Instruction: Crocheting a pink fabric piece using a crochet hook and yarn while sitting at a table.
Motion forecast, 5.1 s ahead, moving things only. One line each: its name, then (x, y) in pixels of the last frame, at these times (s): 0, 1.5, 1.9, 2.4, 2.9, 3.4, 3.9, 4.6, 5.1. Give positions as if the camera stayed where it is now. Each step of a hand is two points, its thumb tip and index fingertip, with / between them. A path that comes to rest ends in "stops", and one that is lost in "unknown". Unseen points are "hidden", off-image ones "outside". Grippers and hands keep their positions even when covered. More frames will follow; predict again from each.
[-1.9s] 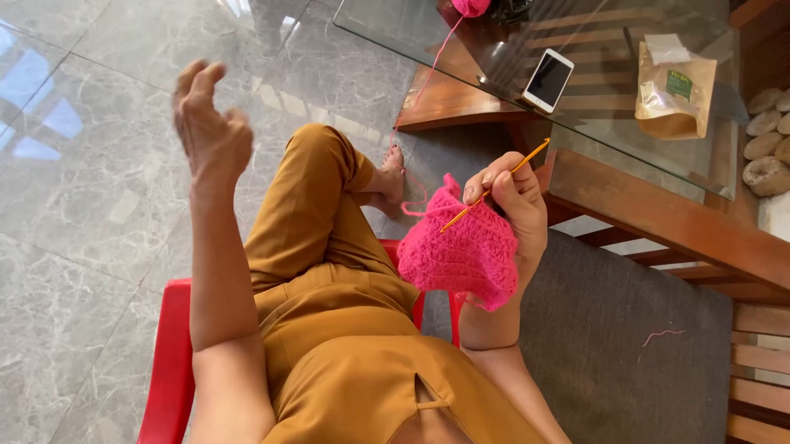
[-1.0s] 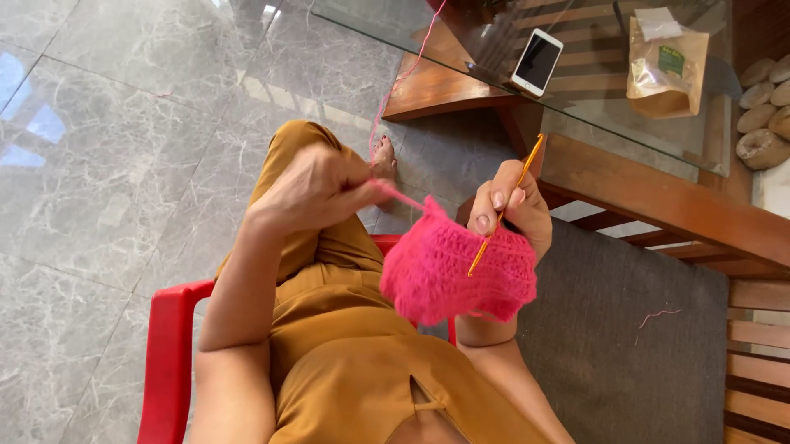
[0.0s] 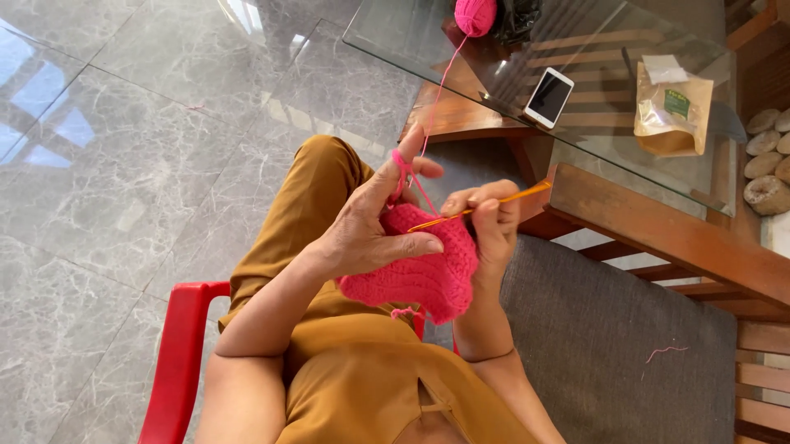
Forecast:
orange crochet hook: (480, 207) (509, 256) (516, 263) (513, 231) (479, 226) (481, 219) (476, 211) (454, 246) (463, 240)
pink crocheted fabric piece: (417, 265) (403, 261) (394, 264) (395, 275) (413, 263) (411, 257) (424, 249) (405, 261) (404, 264)
left hand: (442, 250)/(417, 133) (432, 238)/(418, 156) (431, 237)/(434, 175) (426, 257)/(448, 209) (438, 238)/(426, 201) (424, 217)/(368, 116) (341, 235)/(375, 226) (441, 230)/(421, 169) (432, 230)/(418, 167)
right hand: (493, 200)/(478, 201) (512, 271)/(506, 252) (519, 274)/(513, 259) (531, 237)/(517, 230) (485, 234)/(481, 226) (493, 223)/(485, 215) (500, 210)/(485, 206) (436, 249)/(447, 249) (461, 256)/(464, 243)

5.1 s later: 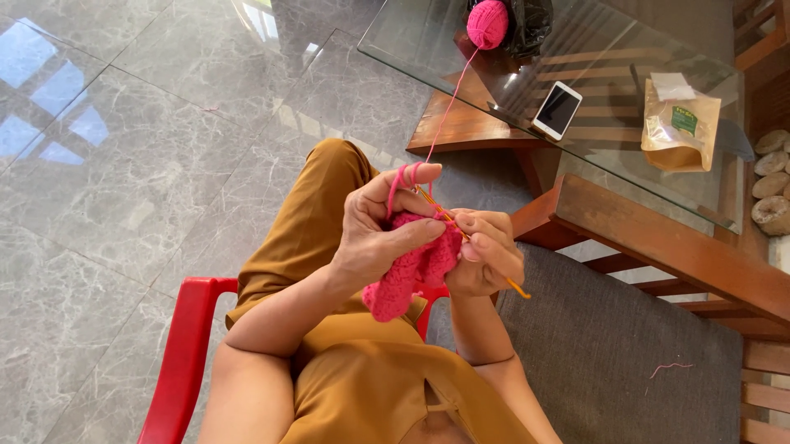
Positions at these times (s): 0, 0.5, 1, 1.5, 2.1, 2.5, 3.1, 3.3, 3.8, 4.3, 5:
orange crochet hook: (472, 242) (507, 262) (513, 272) (521, 285) (536, 247) (496, 220) (494, 203) (543, 203) (533, 215) (495, 204) (514, 223)
pink crocheted fabric piece: (413, 263) (411, 259) (407, 260) (413, 304) (401, 261) (412, 253) (427, 248) (460, 236) (448, 262) (433, 247) (436, 230)
left hand: (442, 230)/(430, 169) (440, 231)/(436, 183) (429, 226)/(438, 200) (433, 242)/(443, 204) (426, 242)/(437, 228) (438, 223)/(437, 203) (370, 198)/(371, 209) (369, 205)/(336, 217) (412, 203)/(378, 208) (425, 194)/(398, 201) (465, 231)/(431, 130)
right hand: (469, 257)/(472, 245) (508, 278)/(505, 256) (521, 287)/(522, 271) (532, 308)/(522, 283) (547, 251)/(535, 243) (512, 222)/(494, 218) (510, 190)/(493, 201) (561, 188)/(542, 201) (547, 193)/(532, 208) (508, 186)/(494, 195) (521, 228)/(518, 214)

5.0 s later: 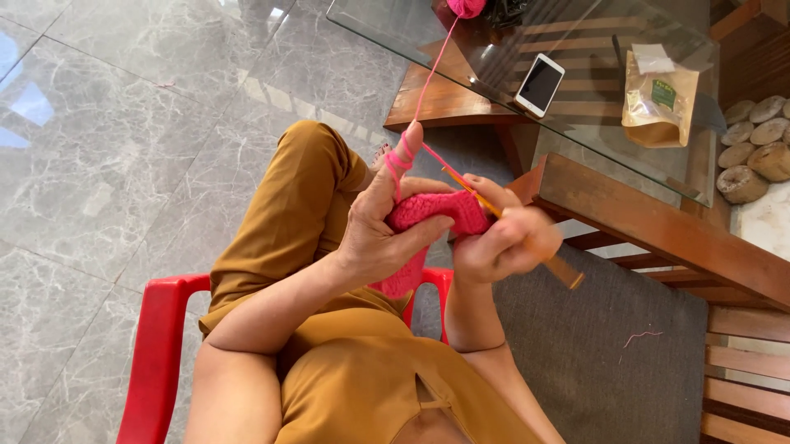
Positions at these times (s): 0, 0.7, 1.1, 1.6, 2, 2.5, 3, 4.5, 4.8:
orange crochet hook: (509, 222) (498, 192) (514, 214) (503, 204) (513, 216) (498, 253) (474, 256) (501, 230) (468, 213)
pink crocheted fabric piece: (426, 232) (396, 240) (390, 241) (392, 249) (387, 251) (395, 241) (408, 219) (382, 256) (398, 227)
left hand: (457, 233)/(419, 123) (428, 224)/(419, 152) (427, 226)/(430, 166) (429, 240)/(434, 171) (423, 230)/(427, 167) (416, 214)/(424, 163) (426, 194)/(416, 154) (409, 228)/(423, 199) (410, 203)/(410, 186)
right hand: (516, 228)/(512, 212) (523, 188)/(505, 189) (530, 215)/(511, 215) (527, 203)/(508, 204) (529, 216)/(511, 216) (478, 245)/(463, 252) (462, 256)/(453, 246) (520, 231)/(503, 228) (468, 211)/(461, 211)

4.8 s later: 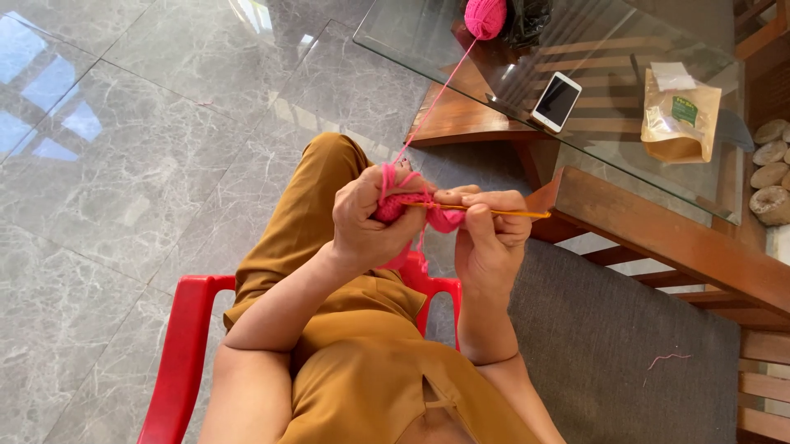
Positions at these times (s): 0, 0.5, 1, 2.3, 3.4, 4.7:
orange crochet hook: (478, 210) (486, 198) (461, 223) (507, 225) (493, 247) (508, 276)
pink crocheted fabric piece: (411, 222) (412, 241) (407, 244) (394, 270) (393, 257) (384, 277)
left hand: (422, 200)/(423, 183) (443, 224)/(382, 106) (434, 211)/(369, 129) (428, 250)/(437, 155) (431, 234)/(419, 144) (417, 244)/(438, 189)
right hand: (477, 208)/(471, 209) (507, 191)/(489, 195) (450, 223)/(454, 218) (521, 225)/(514, 221) (490, 252)/(488, 242) (504, 280)/(509, 266)

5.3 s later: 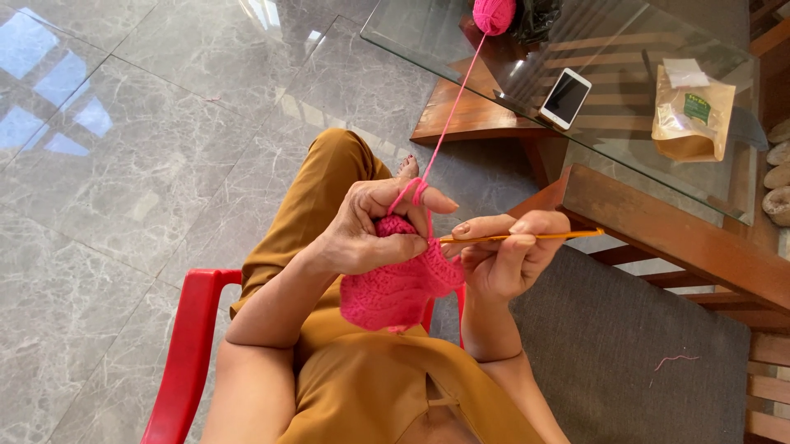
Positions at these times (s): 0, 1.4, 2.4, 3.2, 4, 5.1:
orange crochet hook: (520, 237) (581, 228) (490, 196) (483, 224) (527, 247) (537, 255)
pink crocheted fabric piece: (395, 279) (497, 292) (439, 244) (422, 242) (418, 247) (391, 279)
left hand: (427, 248)/(449, 214) (390, 206)/(393, 209) (460, 240)/(438, 114) (459, 215)/(416, 121) (449, 231)/(425, 122) (437, 258)/(481, 200)
right hand: (534, 242)/(527, 233) (606, 212)/(586, 221) (506, 181)/(495, 189) (478, 232)/(477, 217) (532, 258)/(521, 242) (551, 265)/(537, 250)

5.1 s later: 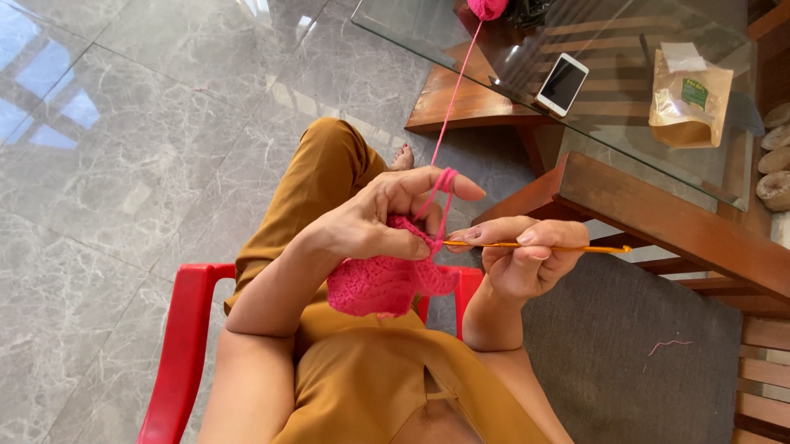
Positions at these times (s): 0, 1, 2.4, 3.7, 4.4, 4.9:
orange crochet hook: (535, 247) (559, 234) (582, 200) (511, 223) (531, 205) (529, 246)
pink crocheted fabric piece: (385, 274) (419, 256) (509, 275) (428, 259) (433, 233) (421, 215)
left hand: (432, 252)/(477, 192) (459, 250)/(473, 193) (368, 216)/(351, 227) (459, 239)/(470, 141) (443, 222)/(447, 149) (436, 206)/(451, 160)
right hand: (548, 257)/(534, 241) (579, 242)/(563, 229) (608, 183)/(591, 193) (518, 242)/(512, 224) (553, 206)/(533, 202) (525, 246)/(521, 235)

